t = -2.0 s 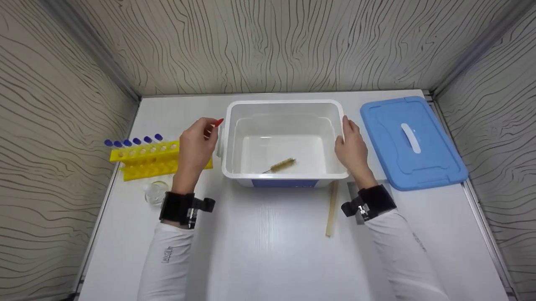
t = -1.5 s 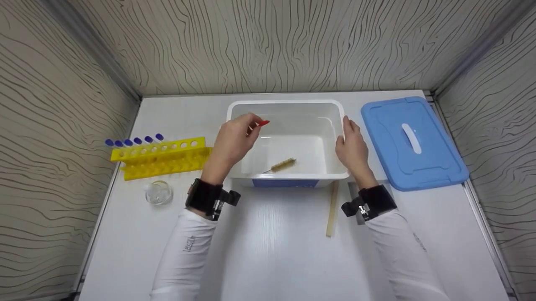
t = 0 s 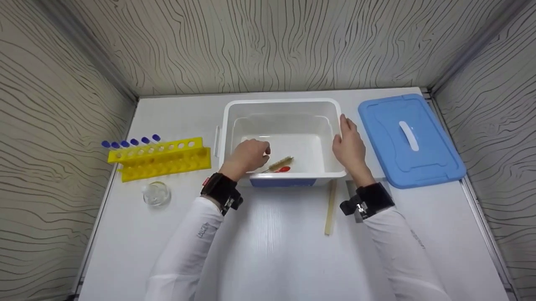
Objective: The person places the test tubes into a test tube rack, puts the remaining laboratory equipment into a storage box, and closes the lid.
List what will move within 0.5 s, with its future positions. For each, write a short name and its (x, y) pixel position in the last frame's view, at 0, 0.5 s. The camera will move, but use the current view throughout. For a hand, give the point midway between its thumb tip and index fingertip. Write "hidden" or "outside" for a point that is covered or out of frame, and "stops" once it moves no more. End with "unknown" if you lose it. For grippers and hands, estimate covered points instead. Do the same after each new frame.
left hand: (274, 163) (264, 143)

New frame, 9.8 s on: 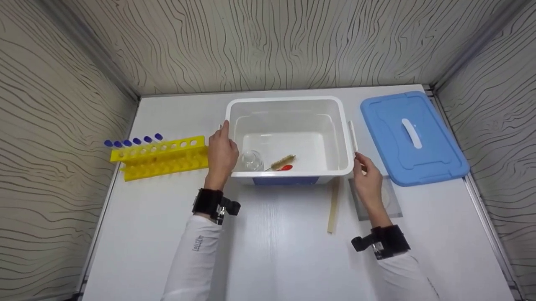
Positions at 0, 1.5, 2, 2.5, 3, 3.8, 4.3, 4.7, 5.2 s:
wooden test tube clamp: (333, 205) (347, 201) (361, 180) (374, 154) (375, 138) (335, 123) (313, 141) (307, 153) (300, 158)
right hand: (362, 164) (350, 185) (368, 167) (383, 143) (382, 126) (335, 116) (312, 143) (306, 156) (301, 164)

